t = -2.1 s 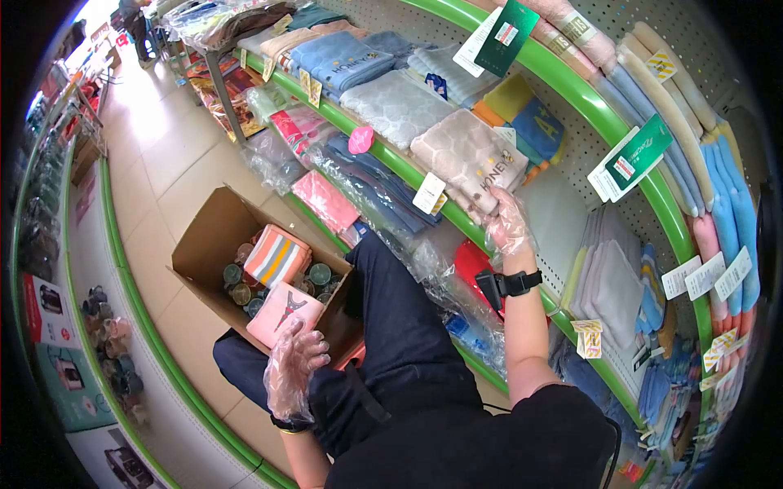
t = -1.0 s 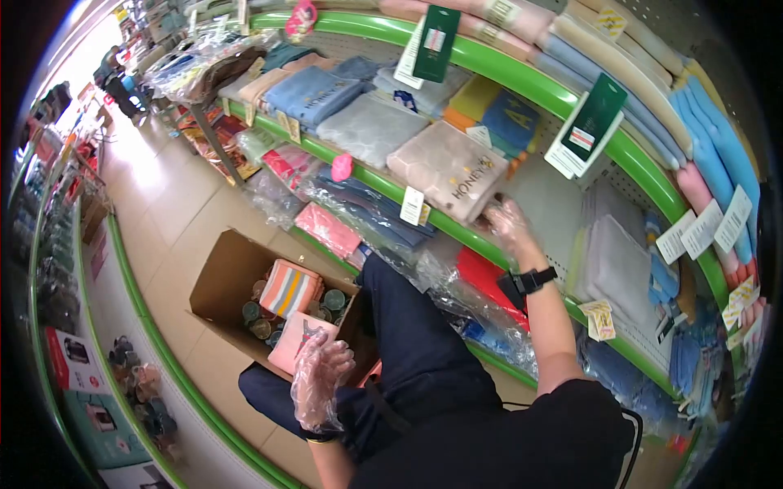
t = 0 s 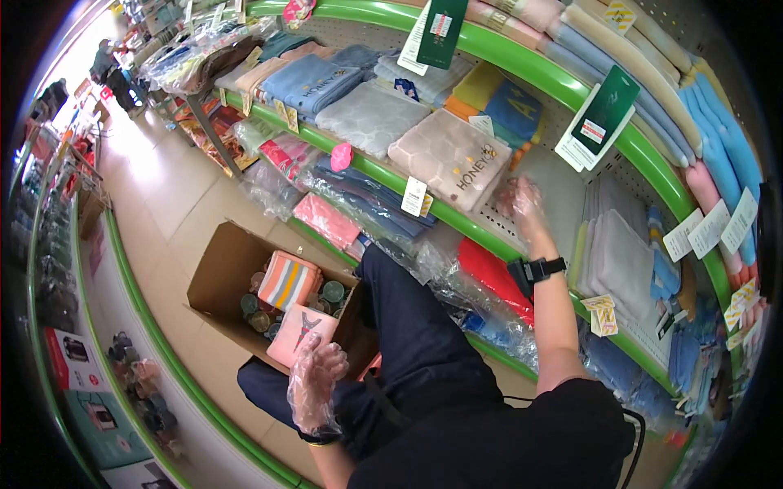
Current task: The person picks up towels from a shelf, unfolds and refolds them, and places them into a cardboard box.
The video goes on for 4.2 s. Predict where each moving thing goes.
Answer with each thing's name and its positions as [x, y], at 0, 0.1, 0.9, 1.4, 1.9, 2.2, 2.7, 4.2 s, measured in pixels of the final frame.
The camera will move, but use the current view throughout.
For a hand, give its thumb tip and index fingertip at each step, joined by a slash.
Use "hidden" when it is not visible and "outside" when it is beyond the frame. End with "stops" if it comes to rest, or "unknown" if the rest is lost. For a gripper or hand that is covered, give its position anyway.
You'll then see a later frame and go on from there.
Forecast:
pink Eiffel Tower towel: [302, 334] [302, 334] [302, 334] [298, 337] [296, 338] [295, 337] [296, 337] [283, 326]
left hand: [305, 353]/[319, 339] [308, 352]/[322, 338] [289, 342]/[285, 334] [311, 350]/[300, 355] [313, 343]/[282, 343] [293, 341]/[275, 348] [305, 353]/[303, 353] [266, 342]/[273, 332]
right hand: [512, 172]/[502, 184] [507, 167]/[498, 186] [495, 178]/[502, 175] [329, 338]/[335, 333] [309, 327]/[316, 324] [307, 345]/[306, 334] [309, 337]/[317, 316] [305, 308]/[306, 309]

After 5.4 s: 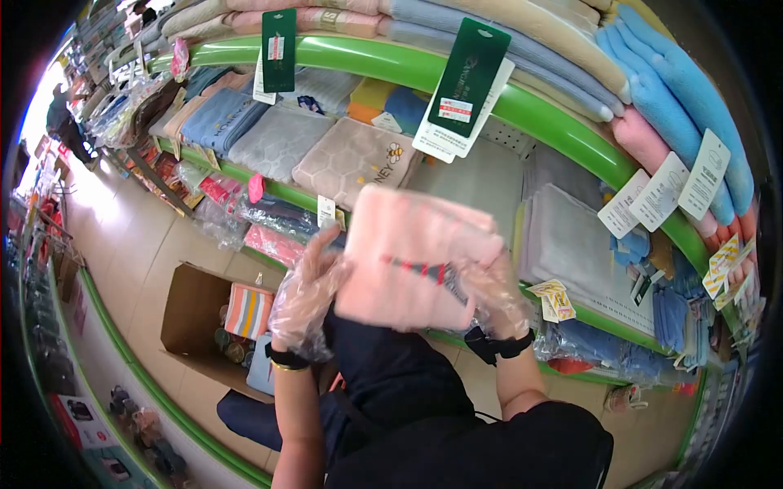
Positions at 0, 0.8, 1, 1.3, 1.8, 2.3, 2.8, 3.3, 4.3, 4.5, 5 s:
pink Eiffel Tower towel: [416, 262] [447, 210] [451, 208] [442, 205] [449, 210] stops
light blue Eiffel Tower towel: [262, 364] [262, 364] [262, 364] [262, 364] [262, 364] [262, 367] [260, 366] [260, 365] [260, 348] [282, 362] [284, 371]
left hand: [351, 270]/[337, 234] [301, 329]/[297, 314] [248, 353]/[245, 345] [246, 375]/[242, 367] [251, 373]/[244, 370] [282, 377]/[282, 377] [267, 374]/[253, 375] [271, 366]/[275, 374] [264, 385]/[254, 362] [280, 394]/[266, 366] [273, 379]/[251, 358]
right hand: [451, 265]/[451, 233] [476, 203]/[489, 190] [477, 209]/[494, 203] [435, 215]/[452, 188] [424, 209]/[435, 182] [240, 347]/[238, 337] [290, 355]/[278, 349] [294, 358]/[280, 349] [300, 318]/[293, 316] [316, 329]/[303, 315] [318, 358]/[302, 332]

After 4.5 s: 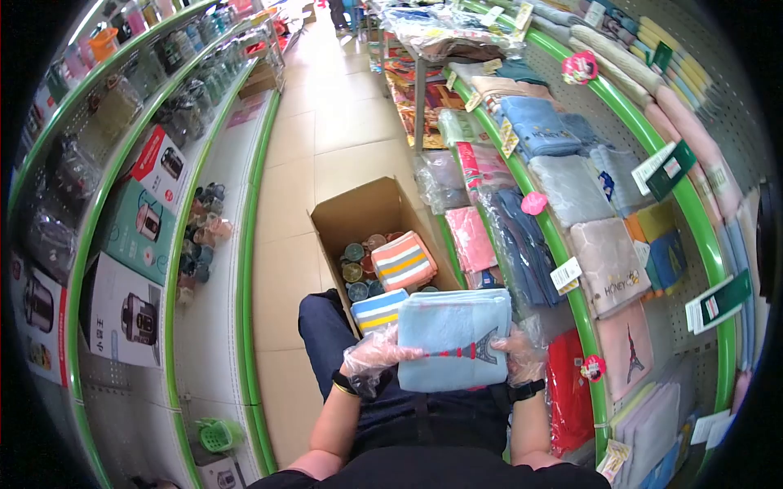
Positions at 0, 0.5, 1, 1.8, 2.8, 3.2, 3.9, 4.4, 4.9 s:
light blue Eiffel Tower towel: [454, 340] [459, 350] [456, 347] [464, 332] [457, 349] [568, 354] [634, 350] [634, 347] [635, 344]
left hand: [425, 358]/[427, 327] [434, 345]/[430, 313] [430, 349]/[421, 326] [417, 332]/[417, 312] [408, 316]/[412, 309] [516, 363]/[522, 342] [538, 363]/[547, 352] [406, 334]/[402, 325] [416, 330]/[412, 321]
right hand: [494, 341]/[487, 321] [487, 364]/[490, 335] [484, 355]/[492, 323] [493, 348]/[495, 326] [479, 369]/[481, 348] [585, 381]/[596, 362] [643, 377]/[655, 374] [648, 367]/[669, 369] [644, 366]/[659, 362]

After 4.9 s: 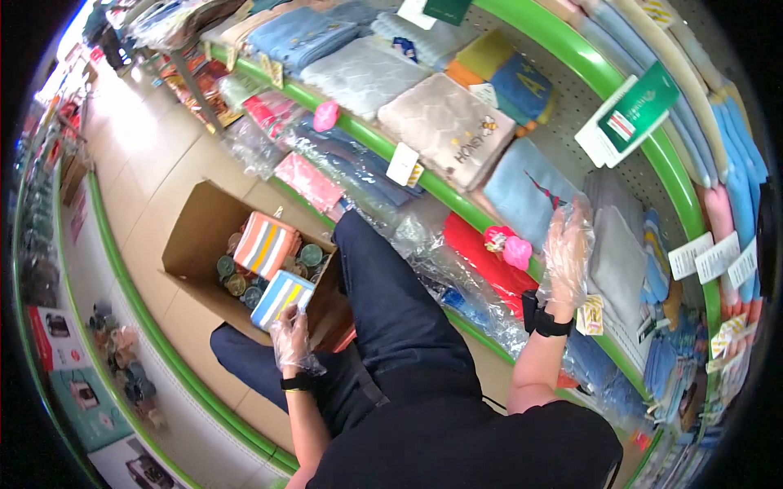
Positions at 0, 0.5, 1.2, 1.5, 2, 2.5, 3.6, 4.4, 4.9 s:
light blue Eiffel Tower towel: [533, 193] [534, 194] [564, 190] [465, 244] [292, 332] [307, 329] [291, 331] [279, 304] [278, 302]
left hand: [301, 313]/[294, 306] [312, 312]/[304, 307] [306, 314]/[304, 310] [295, 305]/[309, 299] [292, 346]/[287, 322] [310, 346]/[290, 318] [276, 345]/[278, 329] [282, 324]/[280, 324] [277, 326]/[277, 328]
right hand: [559, 213]/[576, 199] [560, 212]/[597, 213] [560, 249]/[587, 224] [511, 267]/[501, 241] [345, 303]/[336, 292] [356, 325]/[349, 285] [339, 282]/[341, 282] [347, 288]/[344, 283] [401, 235]/[402, 221]

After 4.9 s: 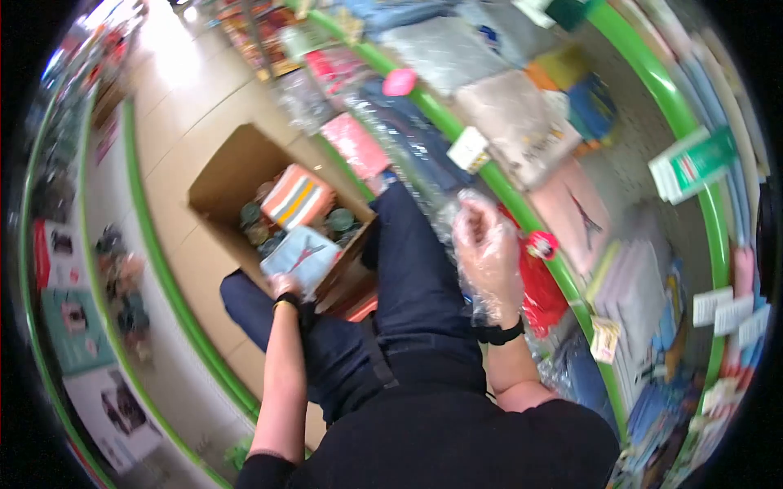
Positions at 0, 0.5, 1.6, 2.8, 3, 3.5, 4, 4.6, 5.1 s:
pink Eiffel Tower towel: [571, 214] [572, 207] [584, 245] [289, 239] [302, 260] [298, 259] stops
left hand: [292, 283]/[291, 285] [281, 267]/[270, 252] [281, 252]/[280, 246] [277, 250]/[278, 243] [296, 281]/[297, 275] [286, 260]/[284, 265] [279, 274]/[262, 256] [285, 259]/[280, 251] [280, 263]/[281, 252]
right hand: [463, 217]/[465, 203] [585, 230]/[597, 238] [625, 276]/[633, 247] [384, 260]/[383, 243] [386, 261]/[385, 246] [385, 259]/[382, 243] [503, 188]/[493, 176] [582, 156]/[545, 160] [592, 162]/[567, 156]

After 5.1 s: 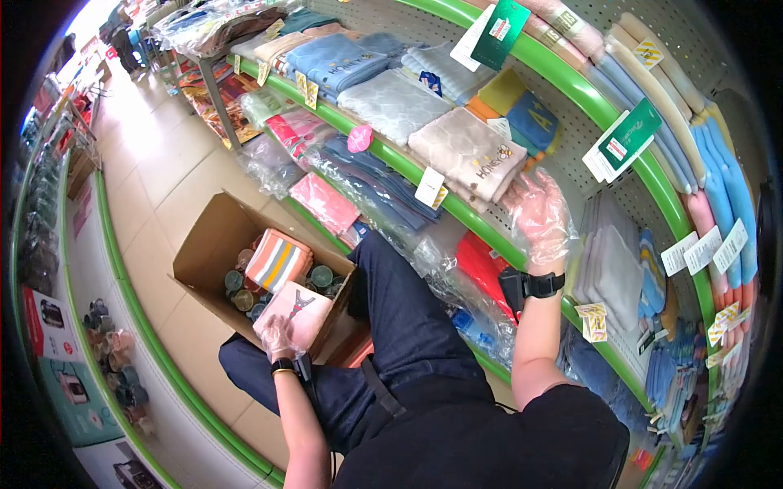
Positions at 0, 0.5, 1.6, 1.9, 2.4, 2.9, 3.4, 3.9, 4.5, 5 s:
beige honeycomb HONEY towel: [467, 153] [465, 145] [351, 317] [355, 321] [354, 333] [283, 330] [280, 292] [291, 312] stops
left hand: [273, 324]/[271, 313] [274, 324]/[274, 312] [325, 336]/[312, 301] [330, 336]/[316, 310] [328, 355]/[328, 332] [263, 345]/[255, 330] [254, 300]/[251, 288] [275, 328]/[261, 324] [288, 320]/[287, 311] [286, 323]/[283, 314]
right hand: [538, 171]/[516, 172] [517, 152]/[491, 155] [388, 305]/[372, 286] [379, 314]/[368, 289] [363, 310]/[357, 295] [346, 282]/[341, 275] [374, 287]/[369, 282] [376, 284]/[373, 279] [528, 183]/[514, 192] [487, 167]/[480, 161]

